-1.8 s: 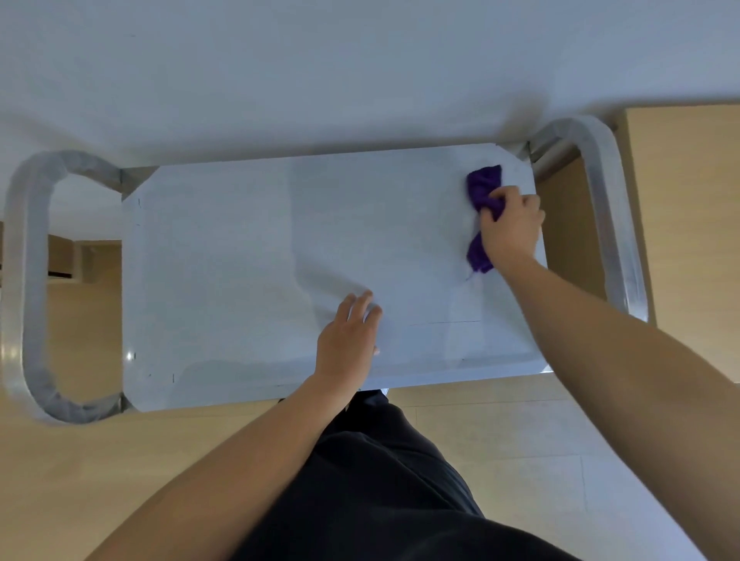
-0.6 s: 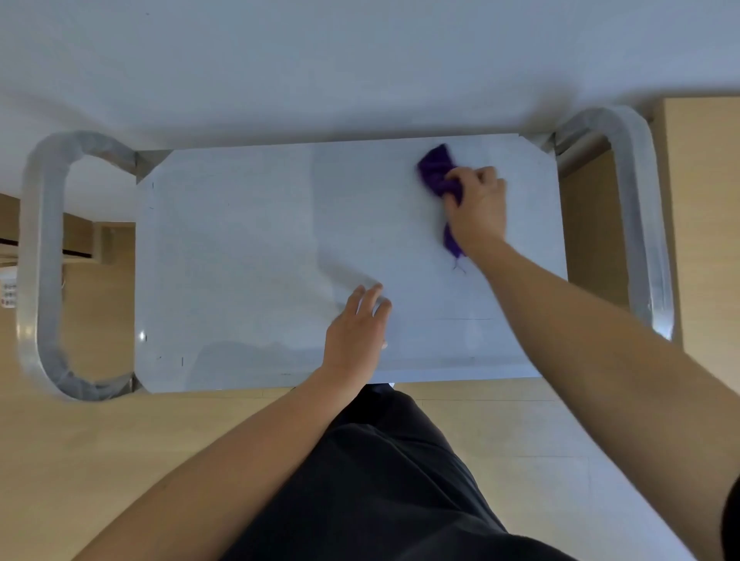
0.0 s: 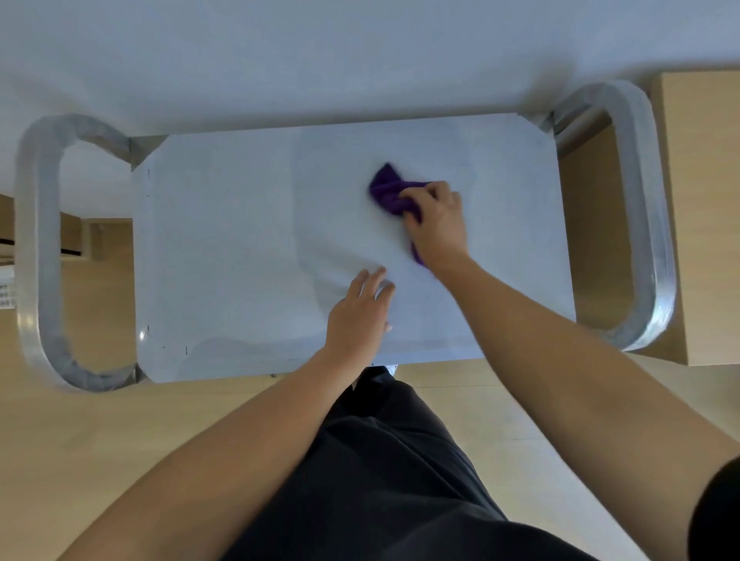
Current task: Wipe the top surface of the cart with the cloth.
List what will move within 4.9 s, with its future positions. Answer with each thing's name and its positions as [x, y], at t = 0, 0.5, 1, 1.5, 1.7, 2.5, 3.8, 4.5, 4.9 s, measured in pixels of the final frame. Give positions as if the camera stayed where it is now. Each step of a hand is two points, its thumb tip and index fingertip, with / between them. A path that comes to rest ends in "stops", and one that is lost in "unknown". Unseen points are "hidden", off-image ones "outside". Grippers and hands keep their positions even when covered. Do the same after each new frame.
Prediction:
purple cloth: [405, 206] [338, 242] [354, 257] [400, 218] [312, 225] [330, 182] [381, 227] [314, 299] [307, 306]
left hand: [383, 320]/[388, 285] [338, 326]/[341, 290] [320, 333]/[323, 301] [311, 312]/[310, 283] [307, 317]/[308, 282] [310, 308]/[308, 280] [290, 309]/[292, 285] [279, 317]/[279, 286] [277, 320]/[281, 292]
right hand: [412, 212]/[407, 195] [341, 258]/[334, 242] [357, 275]/[354, 254] [396, 231]/[399, 213] [315, 237]/[310, 220] [336, 191]/[333, 172] [385, 245]/[380, 224] [303, 300]/[318, 259] [302, 322]/[306, 303]

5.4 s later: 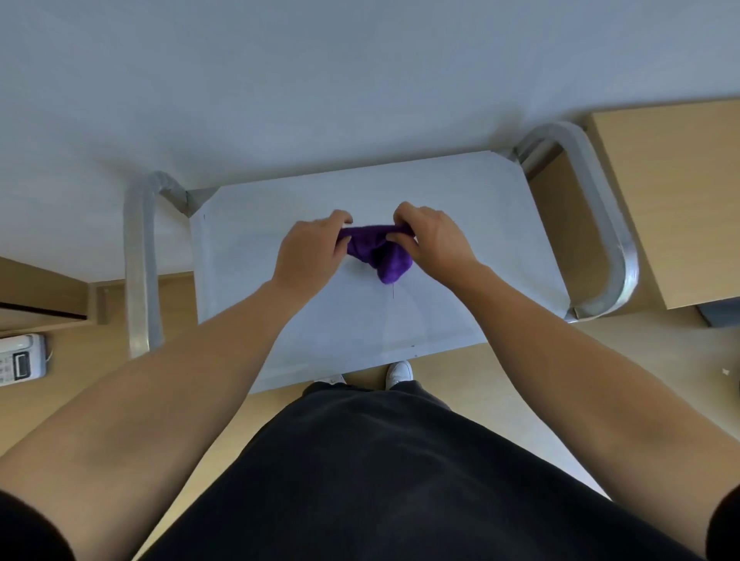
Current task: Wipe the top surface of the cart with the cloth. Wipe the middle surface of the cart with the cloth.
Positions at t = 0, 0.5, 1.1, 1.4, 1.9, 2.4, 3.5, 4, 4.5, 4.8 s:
purple cloth: [378, 248] [360, 296] [360, 281] [356, 278] [354, 281] [367, 308] [335, 421] [309, 361] [309, 349] [310, 347]
left hand: [345, 236]/[344, 226] [335, 330]/[336, 326] [316, 290]/[321, 267] [348, 311]/[350, 282] [324, 317]/[329, 292] [313, 340]/[314, 324] [287, 433]/[292, 422] [280, 371]/[282, 362] [300, 364]/[295, 351] [305, 361]/[300, 349]
right hand: [394, 231]/[405, 229] [385, 324]/[385, 312] [400, 279]/[387, 263] [369, 303]/[367, 274] [372, 297]/[360, 279] [386, 313]/[374, 297] [349, 423]/[341, 408] [323, 357]/[312, 349] [321, 348]/[313, 339] [321, 351]/[315, 333]

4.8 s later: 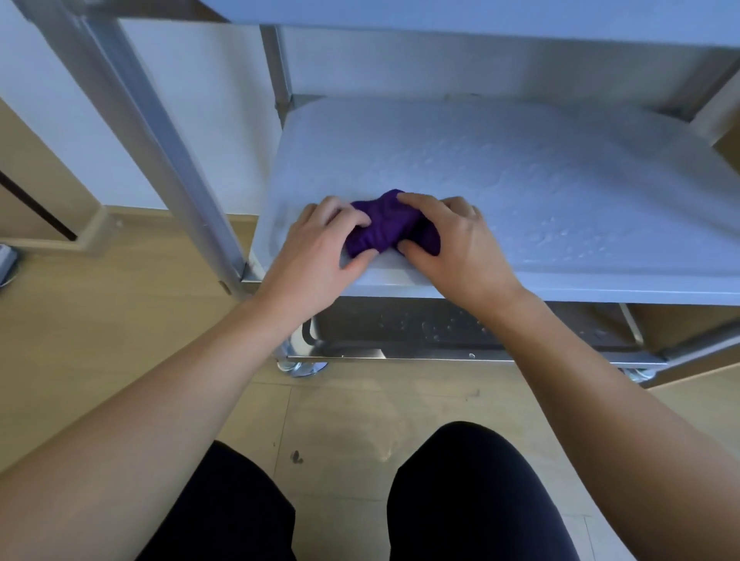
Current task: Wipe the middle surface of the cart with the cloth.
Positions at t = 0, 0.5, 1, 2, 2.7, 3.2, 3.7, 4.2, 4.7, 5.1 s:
purple cloth: [388, 224] [355, 232] [364, 193] [366, 226] [355, 216] [378, 197] [369, 219] [410, 201] [397, 215] [341, 203]
left hand: [371, 251]/[365, 224] [310, 254]/[314, 229] [304, 257]/[304, 258] [302, 241]/[302, 245] [317, 243]/[310, 233] [356, 179]/[337, 147] [308, 224]/[307, 190] [320, 246]/[307, 230] [334, 239]/[301, 206] [317, 235]/[289, 200]
right hand: [407, 241]/[404, 195] [369, 222]/[353, 204] [324, 204]/[317, 178] [408, 225]/[399, 204] [369, 216]/[381, 197] [395, 142]/[392, 143] [414, 193]/[427, 174] [366, 199]/[376, 166] [356, 219]/[356, 182] [303, 233]/[289, 189]

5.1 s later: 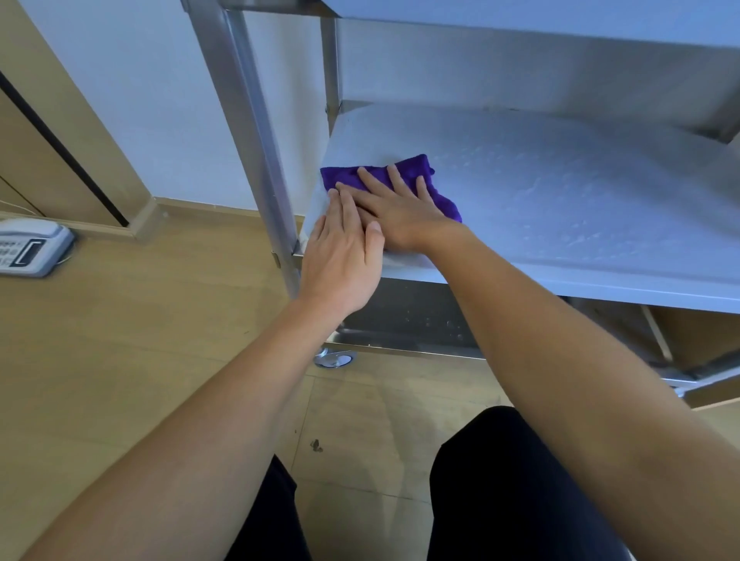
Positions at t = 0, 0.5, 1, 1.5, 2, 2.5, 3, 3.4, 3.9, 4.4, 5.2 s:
purple cloth: [388, 194] [441, 215] [421, 188] [401, 152] [396, 143] [418, 173] [389, 122] [400, 138] [438, 196] [474, 200] [521, 193]
left hand: [368, 219]/[344, 187] [383, 234]/[363, 215] [380, 223]/[368, 195] [383, 217]/[368, 196] [378, 206]/[365, 186] [378, 204]/[363, 175] [374, 193]/[361, 165] [380, 202]/[364, 172] [379, 205]/[363, 176] [393, 208]/[374, 180] [459, 216]/[434, 203]
right hand: [352, 220]/[342, 180] [402, 217]/[401, 184] [384, 191]/[383, 160] [362, 153]/[365, 128] [365, 147]/[365, 122] [384, 172]/[382, 145] [362, 121]/[363, 102] [373, 141]/[373, 118] [402, 197]/[402, 167] [440, 200]/[439, 173] [482, 187]/[492, 160]

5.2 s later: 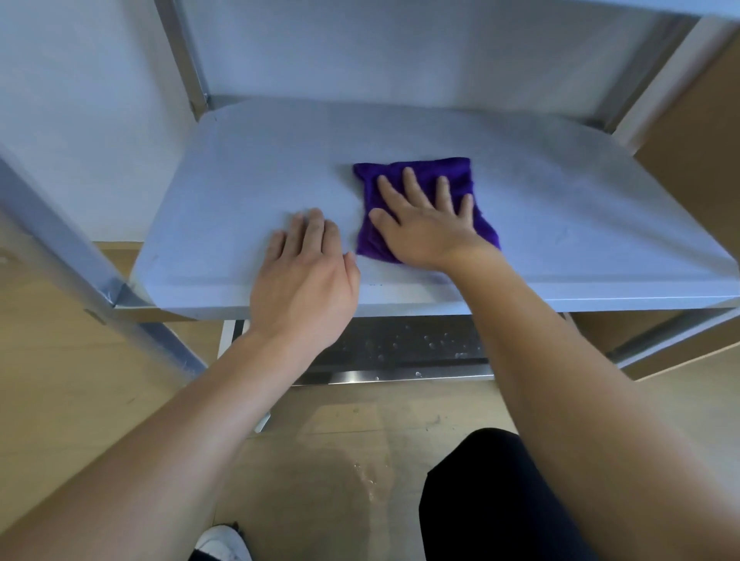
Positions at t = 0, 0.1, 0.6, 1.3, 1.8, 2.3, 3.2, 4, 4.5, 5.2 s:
purple cloth: [421, 209] [389, 201] [450, 185] [379, 170] [449, 160] [343, 130] [358, 129] [247, 127] [276, 161] [295, 158]
left hand: [345, 251]/[320, 231] [346, 248]/[319, 224] [344, 246]/[321, 222] [344, 247]/[322, 226] [346, 236]/[330, 227] [325, 240]/[322, 234] [331, 242]/[325, 221] [244, 232]/[224, 202] [248, 234]/[236, 214] [259, 235]/[240, 209]
right hand: [375, 207]/[384, 172] [344, 202]/[350, 166] [411, 188]/[412, 165] [343, 172]/[349, 143] [415, 155]/[426, 131] [305, 133]/[308, 110] [323, 129]/[330, 108] [209, 132]/[211, 108] [248, 173]/[242, 144] [262, 169]/[259, 141]

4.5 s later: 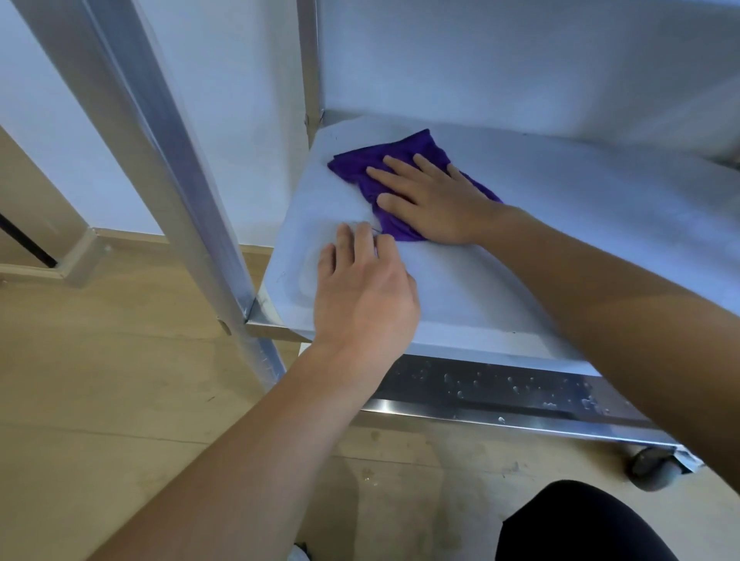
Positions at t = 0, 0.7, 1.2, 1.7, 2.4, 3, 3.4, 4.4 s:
purple cloth: [408, 185] [425, 183] [485, 242] [588, 271] [736, 296] outside outside outside
left hand: [394, 263]/[375, 238] [406, 265]/[382, 235] [409, 277]/[388, 249] [534, 287]/[524, 269] [634, 301]/[606, 284] [694, 331]/[667, 288] [680, 320]/[658, 300] [692, 329]/[650, 298]
right hand: [382, 195]/[373, 164] [394, 192]/[388, 163] [455, 251]/[442, 212] [559, 278]/[545, 236] [698, 294]/[687, 255] [704, 291]/[692, 251] outside outside

